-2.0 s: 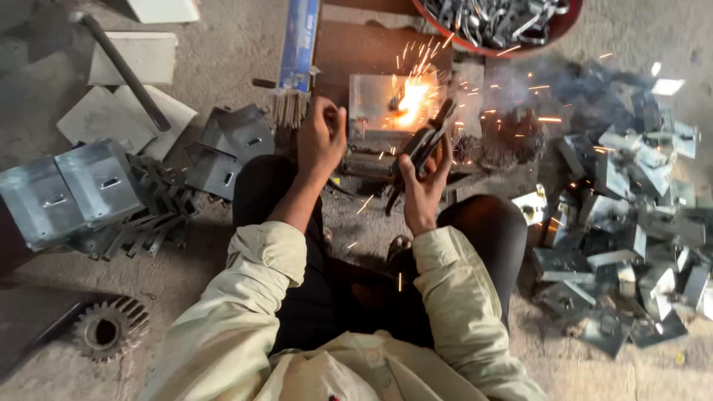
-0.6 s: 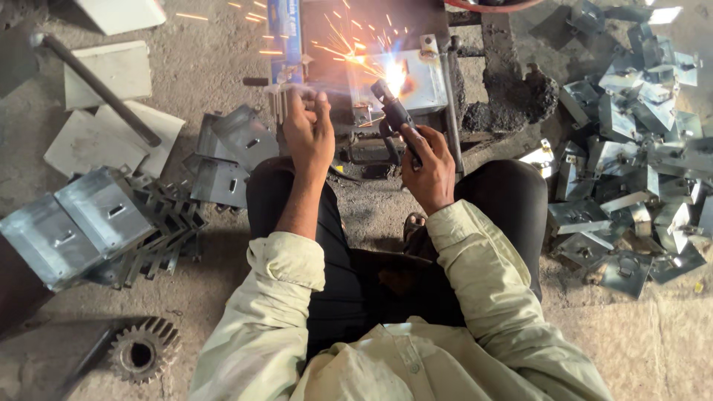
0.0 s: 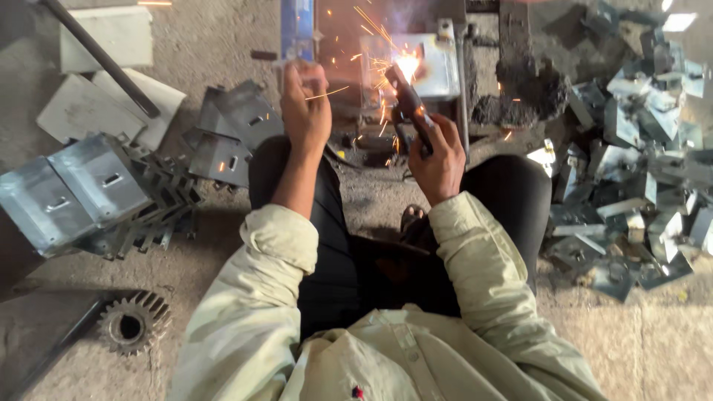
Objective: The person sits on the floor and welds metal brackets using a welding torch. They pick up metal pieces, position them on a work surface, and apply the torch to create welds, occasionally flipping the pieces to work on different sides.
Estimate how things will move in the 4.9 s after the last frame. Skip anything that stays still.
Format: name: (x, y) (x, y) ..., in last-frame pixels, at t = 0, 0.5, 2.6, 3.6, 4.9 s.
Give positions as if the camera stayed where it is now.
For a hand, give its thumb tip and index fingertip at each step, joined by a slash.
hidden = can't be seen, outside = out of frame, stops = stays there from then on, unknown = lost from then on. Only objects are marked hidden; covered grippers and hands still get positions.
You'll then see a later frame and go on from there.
black welding electrode holder: (410, 106) (408, 102) (564, 247) stops
galvanized metal box bracket: (247, 117) (247, 117) (247, 117) (246, 143) (430, 136)
left hand: (318, 68)/(309, 62) (318, 73)/(311, 71) outside (277, 159)/(266, 147) (393, 181)/(410, 172)
right hand: (421, 137)/(421, 109) (418, 136)/(417, 110) (548, 247)/(529, 241) (568, 232)/(546, 239) (457, 157)/(460, 138)

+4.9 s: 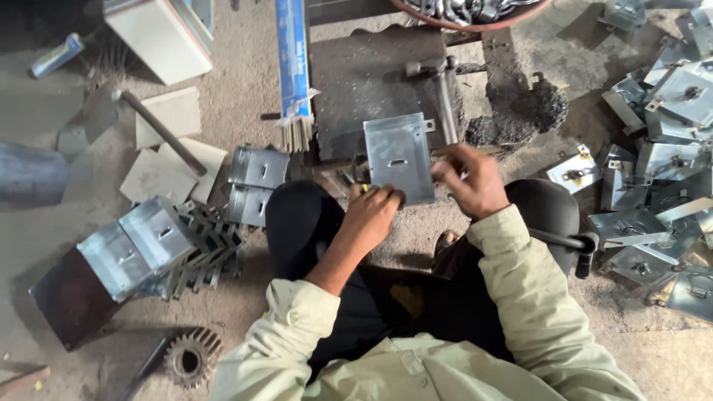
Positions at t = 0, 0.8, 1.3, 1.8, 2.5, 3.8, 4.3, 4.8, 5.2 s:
galvanized metal box bracket: (398, 159) (399, 168) (399, 168) (394, 155) (396, 157) (363, 97) (361, 104) (349, 108) (369, 117)
shiny metal ring latch: hidden (398, 16) (395, 149) (393, 170) (400, 171) hidden hidden hidden hidden
ball-peen hammer with steel handle: (444, 98) (444, 98) (444, 98) (444, 98) (456, 123) (442, 143) (389, 135) (424, 111) (434, 114)
left hand: (385, 204)/(400, 194) (412, 22)/(401, 23) (407, 139)/(406, 140) (400, 204)/(405, 192) (398, 202)/(409, 184) (354, 54)/(353, 76) (353, 57)/(349, 89) (326, 130)/(339, 131) (358, 124)/(354, 120)
right hand: (435, 174)/(438, 156) (437, 162)/(443, 150) (414, 173)/(418, 164) (410, 162)/(407, 154) (457, 173)/(456, 163) (432, 188)/(450, 149) (404, 165)/(405, 125) (426, 129)/(427, 98) (645, 234)/(632, 236)

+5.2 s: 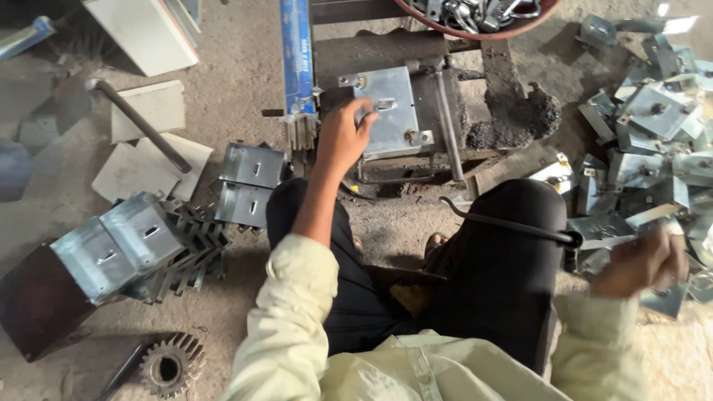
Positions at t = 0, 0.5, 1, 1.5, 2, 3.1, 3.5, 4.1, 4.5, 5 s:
black welding electrode holder: (572, 247) (584, 219) (492, 136) (428, 141) (421, 141) (420, 141) (420, 141) (417, 140) (421, 149) (419, 137)
left hand: (377, 115)/(372, 111) (394, 94)/(387, 93) (394, 94)/(391, 86) (398, 98)/(392, 96) (394, 97)/(389, 96) (399, 97)/(393, 94) (398, 95)/(388, 90) (396, 94)/(394, 92) stops
right hand: (643, 232)/(629, 234) (598, 238)/(577, 234) (507, 146)/(492, 138) (404, 164)/(440, 138) (396, 166)/(433, 139) (397, 164)/(431, 140) stops

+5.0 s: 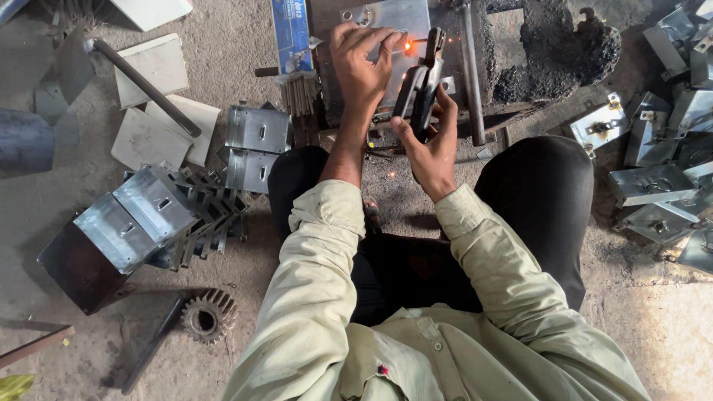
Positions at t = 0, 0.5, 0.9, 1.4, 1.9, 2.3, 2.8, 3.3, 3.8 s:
black welding electrode holder: (421, 90) (417, 90) (463, 87) (641, 202) (614, 237) (614, 237) (614, 237) (614, 237) (618, 216)
galvanized metal box bracket: (393, 48) (393, 48) (393, 48) (393, 48) (394, 46) (380, 36) (419, 80) (411, 62) (404, 65)
shiny metal ring latch: hidden hidden hidden hidden hidden (392, 25) (423, 64) (396, 84) hidden
left hand: (397, 34)/(392, 31) (398, 33)/(391, 31) (394, 32)/(387, 30) (402, 48)/(363, 18) (441, 101)/(355, 89) (315, 83)/(371, 72) (352, 132)/(429, 130) (349, 126)/(407, 104) (351, 114)/(348, 25)
right hand: (395, 121)/(438, 86) (390, 123)/(434, 85) (446, 108)/(479, 77) (657, 228)/(633, 217) (669, 234)/(654, 234) (571, 225)/(569, 219) (456, 51)/outside (640, 260)/(622, 265) (651, 228)/(606, 203)

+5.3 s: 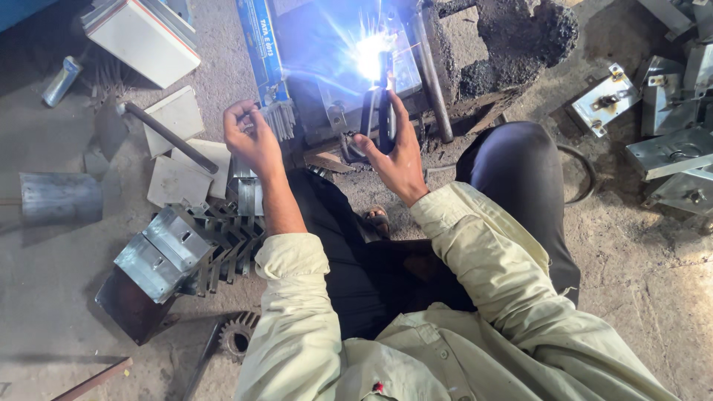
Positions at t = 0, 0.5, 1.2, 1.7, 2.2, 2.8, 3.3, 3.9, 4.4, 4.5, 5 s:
left hand: (254, 111)/(250, 105) (255, 112)/(253, 106) (256, 112)/(253, 106) (257, 112)/(253, 106) (257, 112)/(253, 106) (262, 126)/(255, 119) (260, 129)/(252, 122) (259, 129)/(252, 123) (268, 134)/(264, 137) (281, 141)/(275, 148) (302, 148)/(289, 151)
right hand: (354, 139)/(391, 90) (353, 143)/(390, 93) (353, 145)/(388, 96) (353, 146)/(388, 98) (356, 143)/(387, 96) (386, 147)/(365, 117) (389, 140)/(367, 110) (388, 129)/(373, 103) (391, 132)/(374, 105) stops

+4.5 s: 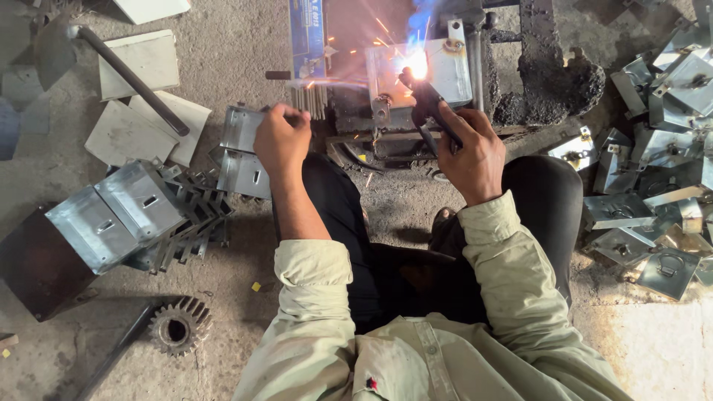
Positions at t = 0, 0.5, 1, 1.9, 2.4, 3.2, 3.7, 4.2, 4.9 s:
black welding electrode holder: (430, 104) (430, 105) (434, 106) (531, 127) (628, 164) (617, 227) (629, 224) (531, 142) (470, 151)
galvanized metal box bracket: (418, 74) (418, 74) (418, 74) (418, 74) (421, 67) (658, 37) hidden hidden hidden
left hand: (306, 113)/(296, 118) (320, 126)/(304, 126) (303, 110)/(293, 118) (358, 114)/(345, 48) (386, 113)/(358, 30) (543, 161)/(545, 138) (322, 97)/(315, 95) (321, 118)/(320, 118) (299, 284)/(305, 269)
right hand: (446, 135)/(442, 102) (445, 136)/(444, 101) (450, 136)/(449, 101) (578, 154)/(526, 145) (669, 201)/(612, 178) (644, 245)/(605, 206) (666, 252)/(622, 218) (523, 150)/(531, 134) (465, 150)/(462, 149)

